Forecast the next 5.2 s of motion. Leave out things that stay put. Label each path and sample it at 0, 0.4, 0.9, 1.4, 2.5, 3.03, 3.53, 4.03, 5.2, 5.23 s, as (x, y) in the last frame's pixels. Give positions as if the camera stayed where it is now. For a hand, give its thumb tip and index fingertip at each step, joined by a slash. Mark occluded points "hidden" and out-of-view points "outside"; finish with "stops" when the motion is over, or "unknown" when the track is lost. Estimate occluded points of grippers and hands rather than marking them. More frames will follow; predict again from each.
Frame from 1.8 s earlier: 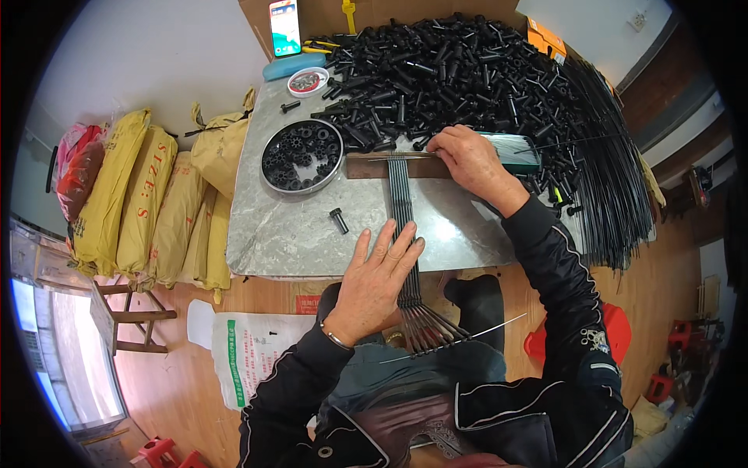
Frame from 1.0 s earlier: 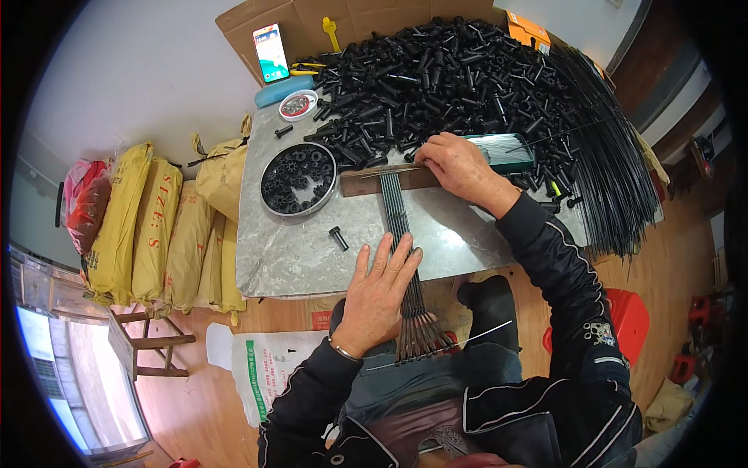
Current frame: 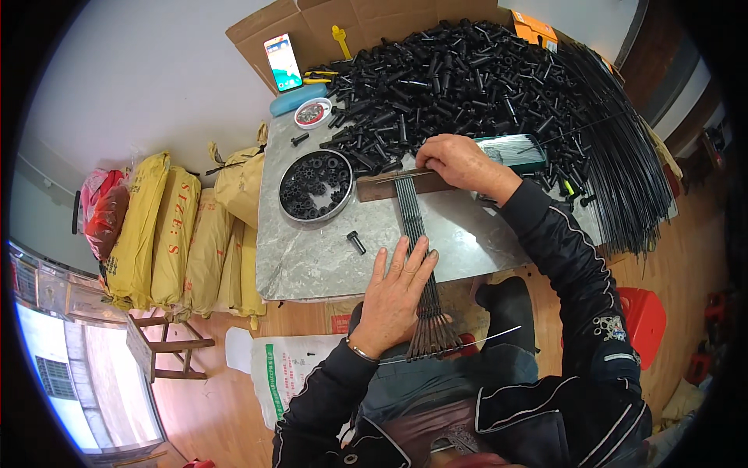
bundle of black umbrella ribs: (418, 260) (418, 259) (419, 257) (417, 255) (471, 365) (436, 341) (467, 291) (465, 317) (457, 404) (459, 405)
thin metal wire: (400, 174) (399, 174) (397, 174) (395, 174) hidden hidden hidden hidden (462, 353) (462, 351)
right hand: (430, 162)/(425, 163) (430, 162)/(425, 162) (422, 163)/(417, 159) (424, 160)/(416, 152) (459, 377)/(458, 378) (461, 407)/(455, 395) (443, 361)/(446, 359) (445, 392)/(443, 389) outside outside

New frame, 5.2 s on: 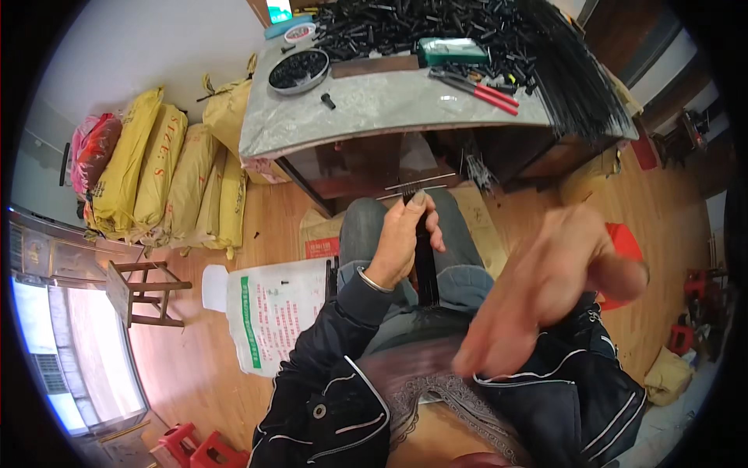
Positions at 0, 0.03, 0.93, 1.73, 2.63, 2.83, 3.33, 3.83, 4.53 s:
bundle of black umbrella ribs: (422, 246) (424, 249) (430, 246) (431, 219) (434, 212) (435, 210) (437, 216) (424, 232) (435, 242)
thin metal wire: (418, 181) (419, 182) (435, 192) (431, 169) (430, 166) (430, 165) (434, 168) (425, 173) (437, 178)
black plastic umbrella runner: hidden hidden hidden hidden hidden (348, 37) (388, 114) (364, 178) (381, 160)
left hand: (420, 194)/(435, 206) (421, 195)/(433, 207) (430, 200)/(435, 188) (356, 64)/(338, 60) (359, 38)/(348, 38) (353, 42)/(346, 36) (396, 113)/(389, 107) (390, 176)/(396, 170) (409, 163)/(408, 155)
right hand: (585, 210)/(510, 197) (595, 229)/(537, 232) (441, 224)/(434, 219) (424, 193)/(413, 195) (425, 188)/(412, 193) (427, 187)/(414, 191) (434, 188)/(420, 188) (416, 196)/(402, 192) (429, 201)/(413, 202)

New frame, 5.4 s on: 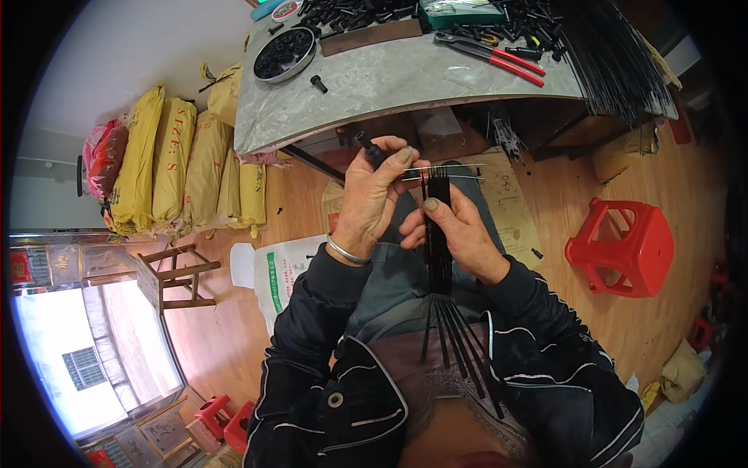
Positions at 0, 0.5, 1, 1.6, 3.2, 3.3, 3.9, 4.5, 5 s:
bundle of black umbrella ribs: (439, 243) (437, 242) (436, 242) (435, 242) (426, 247) (426, 247) (430, 254) (423, 254) (426, 248)
thin metal wire: (442, 167) (438, 167) (438, 167) (435, 165) (419, 163) stops
black plastic umbrella runner: (372, 150) (374, 152) (374, 148) (369, 148) (363, 176) (362, 177) (363, 192) (390, 160) (390, 150)
left hand: (403, 153)/(400, 142) (408, 152)/(402, 144) (412, 152)/(405, 145) (407, 151)/(400, 144) (392, 184)/(395, 172) (393, 184)/(396, 172) (390, 191)/(389, 182) (373, 124)/(404, 147) (390, 142)/(405, 137)
right hand: (433, 196)/(415, 192) (430, 196)/(413, 187) (428, 196)/(410, 190) (427, 193)/(409, 186) (404, 204)/(397, 212) (403, 203)/(397, 212) (400, 210)/(399, 201) (392, 206)/(391, 187) (401, 198)/(403, 194)

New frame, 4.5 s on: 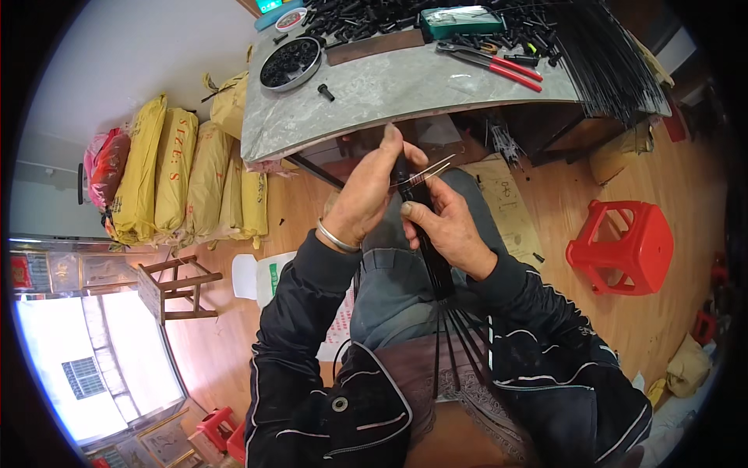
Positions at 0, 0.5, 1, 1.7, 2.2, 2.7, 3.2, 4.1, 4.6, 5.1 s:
bundle of black umbrella ribs: (434, 255) (436, 249) (436, 247) (435, 245) (435, 247) (435, 246) (438, 247) (448, 236) (410, 194) (413, 203)
thin metal wire: (430, 168) (429, 169) (427, 167) (426, 165) (426, 165) (430, 165) (427, 168) (438, 153) (445, 144) (430, 148)
black plastic umbrella runner: (400, 164) (399, 154) (400, 150) (401, 150) (400, 153) (396, 155) (398, 157) (431, 141) (410, 121) (395, 126)
left hand: (384, 129)/(413, 152) (400, 146)/(413, 142) (409, 144)/(406, 139) (406, 137)/(402, 146) (401, 139)/(402, 152) (412, 185)/(409, 171) (408, 190)/(406, 168) (408, 275)/(429, 212) (424, 149)/(412, 132) (412, 159)/(401, 147)
right hand: (402, 209)/(400, 191) (410, 202)/(412, 198) (411, 198)/(413, 197) (413, 192)/(413, 191) (412, 195)/(411, 192) (415, 195)/(407, 188) (414, 203)/(409, 202) (433, 178)/(429, 178) (416, 164)/(417, 143) (420, 176)/(423, 176)

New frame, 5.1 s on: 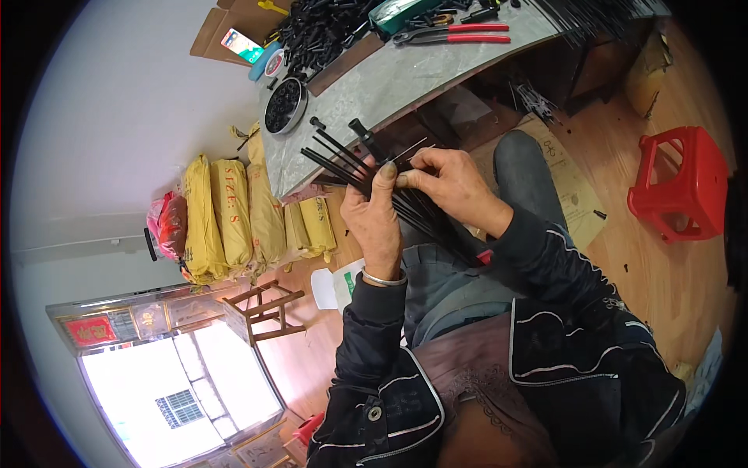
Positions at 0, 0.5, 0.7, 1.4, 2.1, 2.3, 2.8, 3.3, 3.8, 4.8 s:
bundle of black umbrella ribs: (407, 205) (401, 216) (402, 213) (393, 219) (393, 225) (391, 225) (396, 220) (400, 212) (401, 206) (391, 210)
thin metal wire: (408, 150) (400, 157) (401, 157) (386, 172) (386, 177) (395, 180) (396, 181) (392, 168) (391, 164) (387, 177)
black plastic umbrella runner: (368, 142) (367, 150) (367, 150) (353, 168) (357, 172) (361, 171) (366, 167) (365, 156) (363, 150) (361, 163)
red-handled pliers: (451, 35) (451, 35) (451, 35) (451, 35) (451, 35) (451, 35) (451, 35) (451, 35) (451, 35) (439, 48)
left hand: (390, 168)/(381, 157) (381, 182)/(373, 167) (385, 180)/(375, 165) (375, 187)/(376, 180) (365, 194)/(365, 174) (363, 195)/(374, 175) (364, 185)/(390, 171) (361, 174)/(387, 167) (362, 171)/(386, 164) (370, 184)/(396, 183)
right hand: (406, 178)/(414, 176) (397, 185)/(404, 193) (397, 185)/(405, 193) (383, 196)/(401, 202) (380, 203)/(408, 200) (382, 209)/(398, 194) (385, 207)/(391, 181) (382, 194)/(386, 163) (405, 182)/(413, 185) (448, 59)/(459, 45)

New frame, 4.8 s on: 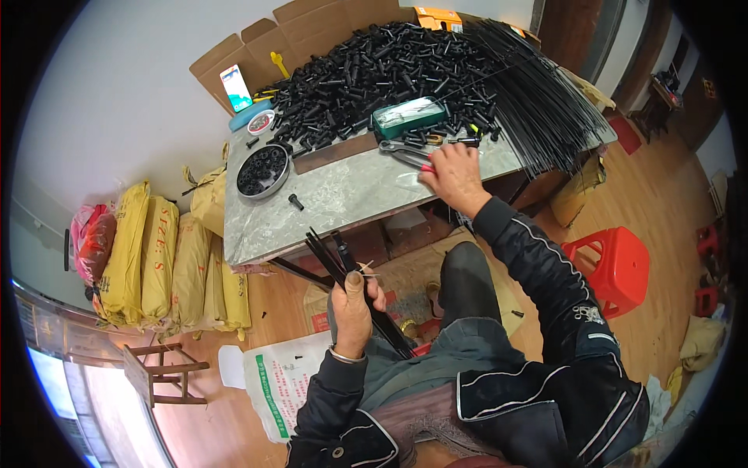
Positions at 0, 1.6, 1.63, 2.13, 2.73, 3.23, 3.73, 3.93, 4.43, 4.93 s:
thin metal wire: (366, 268) (373, 263) (376, 263) (382, 271) (375, 269) (376, 269) (382, 270) (374, 269) (379, 268) (370, 260)
black plastic umbrella runner: (344, 250) (350, 243) (353, 243) (361, 250) (351, 250) (355, 250) (362, 248) (353, 248) (355, 247) (342, 246)
red-handled pliers: (421, 160) (430, 305) (436, 305) (435, 316) (428, 298) (435, 294) (432, 311) (422, 321) (433, 289) (437, 271)
left hand: (352, 271)/(369, 274) (359, 266)/(373, 266) (362, 266)/(374, 266) (361, 272)/(384, 271) (353, 277)/(376, 274) (354, 274)/(380, 273) (356, 273)/(384, 273) (349, 271)/(379, 273) (356, 272)/(380, 270) (349, 259)/(369, 267)
right hand: (427, 172)/(439, 162) (449, 308)/(451, 306) (449, 316)/(452, 318) (465, 329)/(454, 336) (450, 327)/(447, 325) (450, 329)/(447, 325) (438, 322)/(440, 341) (422, 332)/(436, 350) (447, 307)/(470, 302) (463, 275)/(458, 249)

